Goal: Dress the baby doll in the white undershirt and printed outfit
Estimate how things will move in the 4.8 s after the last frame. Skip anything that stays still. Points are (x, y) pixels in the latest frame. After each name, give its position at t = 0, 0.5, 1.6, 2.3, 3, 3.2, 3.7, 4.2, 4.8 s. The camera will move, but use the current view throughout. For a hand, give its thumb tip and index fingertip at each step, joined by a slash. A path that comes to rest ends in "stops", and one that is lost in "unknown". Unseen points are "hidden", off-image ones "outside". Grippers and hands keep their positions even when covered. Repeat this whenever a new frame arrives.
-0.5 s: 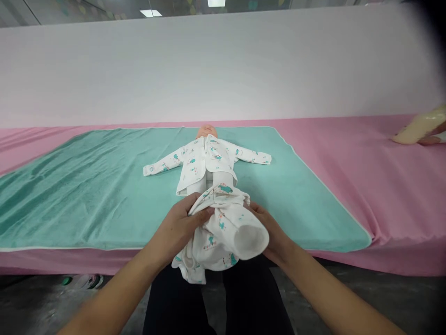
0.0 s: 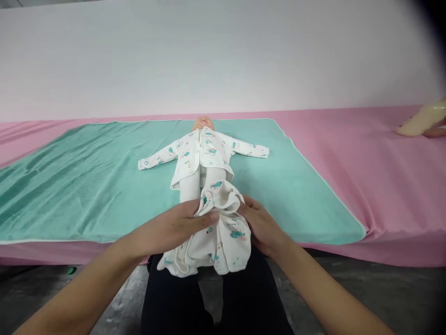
white printed baby pants: (213, 237) (235, 295) (219, 281) (211, 263) (206, 208) (205, 202) (203, 208) (203, 236) (213, 233)
left hand: (219, 217)/(226, 212) (221, 262)/(240, 243) (224, 245)/(224, 239) (216, 228)/(209, 230) (208, 170)/(208, 173) (208, 169)/(202, 172) (176, 188)/(181, 191) (185, 246)/(188, 242) (200, 220)/(198, 220)
right hand: (236, 198)/(221, 196) (271, 299)/(251, 279) (236, 252)/(224, 241) (230, 224)/(218, 221) (234, 177)/(233, 189) (232, 165)/(224, 174) (224, 177)/(225, 188) (204, 209)/(210, 206) (196, 194)/(204, 193)

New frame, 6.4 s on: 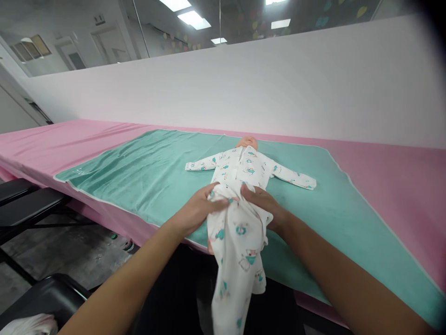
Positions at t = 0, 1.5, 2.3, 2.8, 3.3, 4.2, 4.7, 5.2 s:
white printed baby pants: (237, 244) (227, 226) (232, 228) (233, 230) (239, 235) (230, 241) (224, 256) (229, 253)
left hand: (231, 202)/(229, 198) (226, 181)/(227, 174) (221, 203)/(227, 194) (224, 190)/(222, 192) (248, 224)/(234, 188) (218, 222)/(218, 208) (212, 260)/(206, 233) (203, 248)/(202, 222)
right hand: (242, 188)/(228, 199) (240, 213)/(226, 200) (235, 204)/(223, 202) (238, 209)/(225, 202) (233, 195)/(229, 196) (222, 212)/(223, 208) (216, 231)/(223, 224) (215, 243)/(222, 233)

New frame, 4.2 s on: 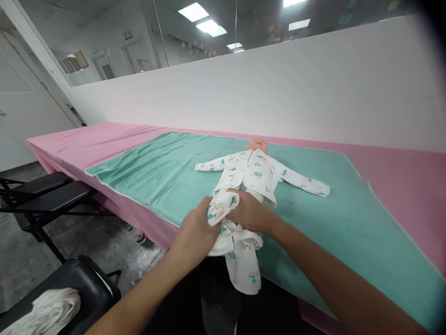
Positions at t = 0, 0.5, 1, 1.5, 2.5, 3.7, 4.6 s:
white printed baby pants: (233, 240) (227, 254) (233, 252) (229, 251) (230, 248) (233, 235) (237, 232)
left hand: (222, 220)/(223, 207) (215, 256)/(211, 230) (208, 244)/(207, 219) (215, 247)/(208, 212) (220, 232)/(216, 227) (211, 229)/(211, 207) (239, 174)/(239, 169)
right hand: (227, 210)/(227, 207) (220, 229)/(228, 223) (218, 239)/(225, 231) (213, 239)/(222, 232) (223, 230)/(223, 225) (234, 202)/(234, 201) (263, 175)/(266, 169)

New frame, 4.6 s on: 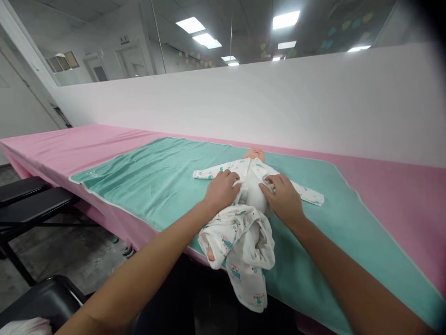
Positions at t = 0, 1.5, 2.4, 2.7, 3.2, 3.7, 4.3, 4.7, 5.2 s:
white printed baby pants: (239, 245) (233, 244) (248, 245) (248, 245) (243, 245) (243, 244) (244, 244) (244, 245) (247, 240)
left hand: (240, 184)/(240, 179) (220, 206)/(219, 205) (224, 197)/(231, 204) (226, 220)/(235, 210) (228, 202)/(223, 205) (230, 198)/(227, 202) (230, 197)/(227, 201) (228, 196)/(226, 198) (229, 186)/(222, 189)
right hand: (264, 185)/(266, 179) (246, 220)/(255, 227) (276, 207)/(283, 214) (269, 215)/(270, 209) (263, 217)/(264, 215) (259, 216)/(251, 207) (261, 214)/(261, 215) (267, 219)/(278, 223) (273, 195)/(276, 201)

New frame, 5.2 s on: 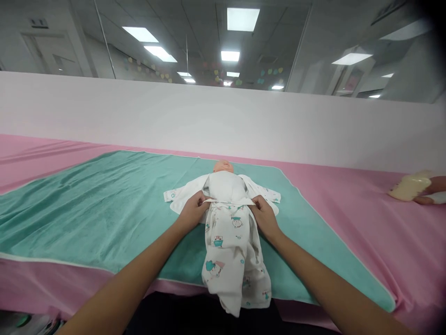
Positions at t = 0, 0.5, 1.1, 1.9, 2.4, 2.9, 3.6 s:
white printed baby pants: (233, 251) (226, 245) (225, 230) stops
baby doll: (226, 194) (226, 194) (226, 194) (224, 188) stops
left hand: (211, 201)/(204, 205) (213, 191)/(210, 185) (210, 183)/(209, 186) (216, 193)/(218, 195) (211, 191)/(210, 188) (210, 179)/(206, 188) (207, 183)/(205, 187)
right hand: (249, 203)/(252, 208) (242, 193)/(239, 192) (235, 179)/(237, 185) (241, 192)/(238, 192) (246, 187)/(245, 189) (237, 177)/(238, 181) (229, 176)/(235, 180)

